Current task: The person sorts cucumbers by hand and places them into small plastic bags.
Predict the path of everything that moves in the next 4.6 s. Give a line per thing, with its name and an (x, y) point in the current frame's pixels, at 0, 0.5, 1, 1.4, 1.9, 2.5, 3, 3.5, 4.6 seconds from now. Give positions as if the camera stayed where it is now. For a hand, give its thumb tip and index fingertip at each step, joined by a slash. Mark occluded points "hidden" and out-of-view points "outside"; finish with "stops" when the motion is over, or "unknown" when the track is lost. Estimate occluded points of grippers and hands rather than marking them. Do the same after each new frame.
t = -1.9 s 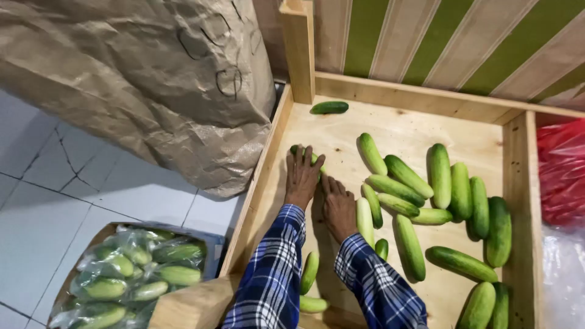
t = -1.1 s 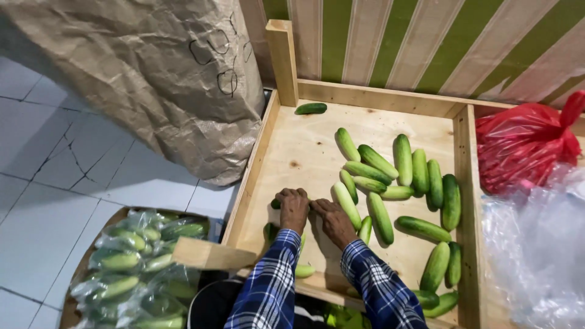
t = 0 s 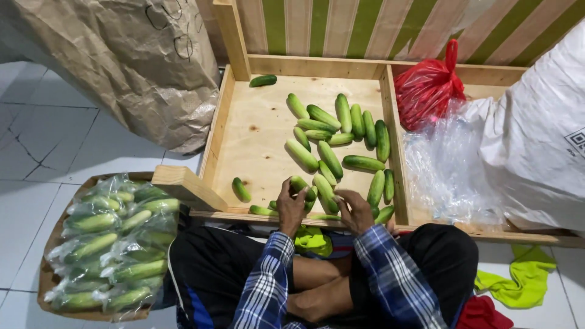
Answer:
large green cucumber: (303, 188) (305, 195) (299, 191) (289, 199) (324, 235) (324, 234) (319, 243) (315, 240) (305, 218)
neon yellow-green cloth: (313, 241) (305, 240) (303, 241) (347, 220) (334, 209) (339, 206) (334, 215) (329, 208) (316, 238)
left hand: (305, 188)/(295, 176) (308, 194)/(298, 186) (297, 188)/(290, 184) (280, 192)/(284, 185) (319, 222)/(322, 208) (317, 215)/(328, 211) (311, 224)/(318, 219) (310, 219)/(320, 211) (294, 216)/(304, 213)
right hand: (336, 199)/(333, 191) (321, 247)/(315, 237) (302, 257)/(304, 243) (342, 228)/(355, 220) (338, 211)/(338, 196) (338, 210)/(342, 196) (333, 217)/(336, 205) (332, 213)/(335, 201) (317, 243)/(320, 233)

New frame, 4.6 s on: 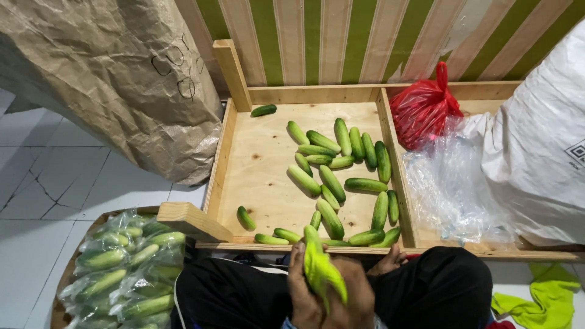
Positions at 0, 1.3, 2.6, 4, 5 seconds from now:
large green cucumber: (313, 249) (332, 277) (307, 258) (341, 242) (399, 206)
neon yellow-green cloth: (323, 271) (350, 250) (327, 258) (333, 281) (333, 281)
left hand: (301, 247)/(311, 244) (322, 248)/(332, 240) (291, 245)/(309, 240) (342, 236)/(341, 224) (411, 202)/(405, 200)
right hand: (324, 278)/(327, 267) (351, 251)/(353, 242) (324, 266)/(318, 248) (348, 242)/(350, 235) (412, 229)/(416, 224)

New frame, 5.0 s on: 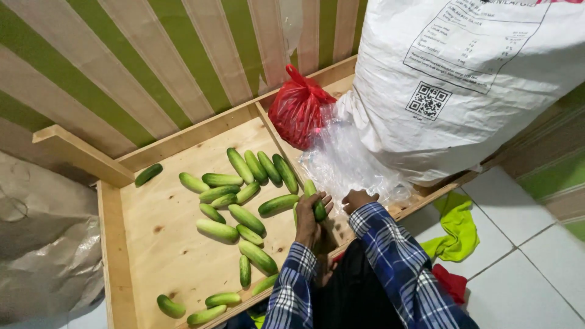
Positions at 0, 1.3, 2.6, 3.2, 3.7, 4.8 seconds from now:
large green cucumber: (314, 200) (290, 221) (244, 270) (256, 252) (263, 291) (248, 248)
small clear plastic bag: (352, 194) (298, 201) (257, 263) (255, 269) (243, 257) (248, 258)
left hand: (321, 192)/(317, 191) (310, 222)/(291, 213) (257, 278)/(232, 263) (259, 289)/(232, 265) (236, 266)/(236, 250) (234, 242)/(239, 230)
right hand: (342, 208)/(344, 202) (318, 226)/(308, 211) (271, 259)/(263, 249) (256, 246)/(249, 235) (257, 288)/(237, 273) (250, 258)/(238, 240)

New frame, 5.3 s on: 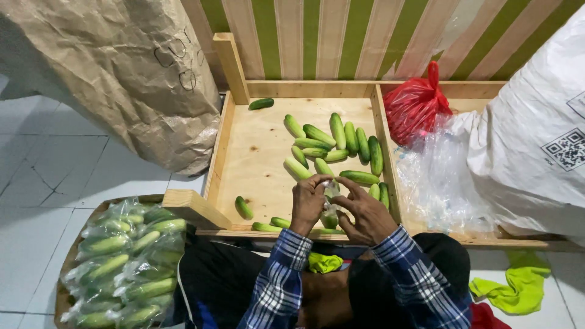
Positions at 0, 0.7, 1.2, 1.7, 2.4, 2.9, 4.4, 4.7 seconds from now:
large green cucumber: (331, 206) (329, 213) (325, 214) (327, 213) (327, 215) (329, 216) (321, 216) (319, 217)
small clear plastic bag: (331, 203) (329, 206) (325, 208) (326, 207) (327, 210) (329, 213) (322, 213) (320, 213)
left hand: (326, 186)/(336, 177) (316, 199)/(329, 195) (313, 193)/(319, 190) (314, 195)/(316, 192) (310, 201)/(321, 194) (306, 208)/(322, 201) (312, 205)/(312, 201) (310, 204)/(311, 200)
right hand: (338, 213)/(331, 201) (342, 204)/(345, 206) (335, 201)/(335, 199) (338, 201)/(340, 202) (345, 203)/(348, 203) (345, 201)/(344, 203) (342, 201)/(343, 194) (340, 198)/(339, 194)

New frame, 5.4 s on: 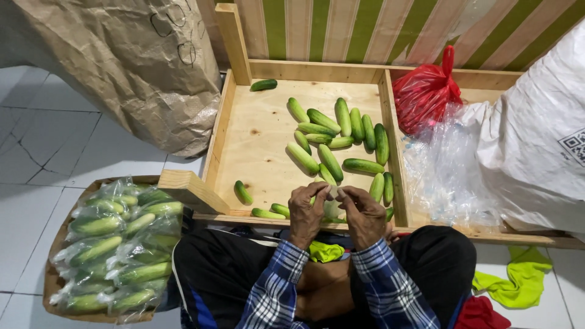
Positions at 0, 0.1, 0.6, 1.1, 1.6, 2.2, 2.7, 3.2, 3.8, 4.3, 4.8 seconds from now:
large green cucumber: (333, 210) (333, 211) (331, 210) (329, 209) (334, 227) (323, 241) (328, 236) (327, 248) (329, 254) (328, 206) (318, 196)
small clear plastic bag: (333, 203) (333, 204) (329, 199) (329, 202) (335, 219) (325, 233) (331, 227) (328, 241) (330, 249) (328, 203) (318, 202)
left hand: (330, 185)/(332, 189) (330, 185)/(333, 189) (325, 189)/(331, 183) (331, 200)/(327, 184) (346, 189)/(349, 197) (342, 197)/(346, 198) (338, 193)/(341, 191) (344, 199)/(346, 200) (348, 200)/(347, 204) (338, 191)/(342, 183) (316, 215)/(336, 216)
right hand: (338, 191)/(341, 189) (340, 191)/(342, 189) (327, 201)/(335, 188) (340, 196)/(340, 189) (347, 189)/(346, 162) (345, 201)/(342, 188) (353, 194)/(352, 173) (349, 201)/(349, 194) (351, 204)/(352, 198) (343, 188)/(346, 181) (335, 232)/(326, 225)

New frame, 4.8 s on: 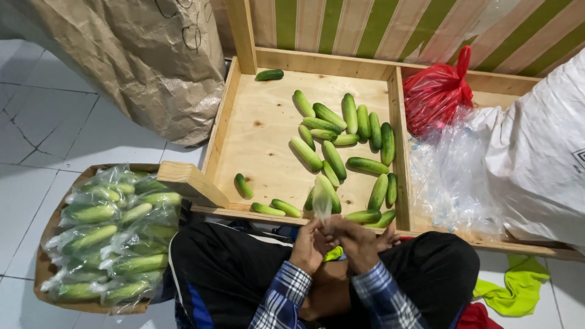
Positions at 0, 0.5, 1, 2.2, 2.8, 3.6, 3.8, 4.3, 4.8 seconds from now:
large green cucumber: (322, 196) (320, 212) (316, 212) (320, 229) (318, 231) (314, 231) stops
small clear plastic bag: (322, 201) (320, 217) (316, 217) (315, 216) (312, 219) (307, 219) stops
left hand: (319, 215)/(339, 216) (319, 231)/(329, 227) (321, 234)/(321, 233) (309, 212)/(307, 207) (307, 215)/(306, 213) (304, 213)/(302, 214) (302, 219)/(299, 214) (302, 218)/(302, 215) (300, 216)/(297, 215)
right hand: (338, 233)/(329, 225) (333, 256)/(334, 252) (332, 255)/(332, 252) (312, 205)/(316, 199) (308, 208)/(306, 206) (307, 216)/(305, 208) stops

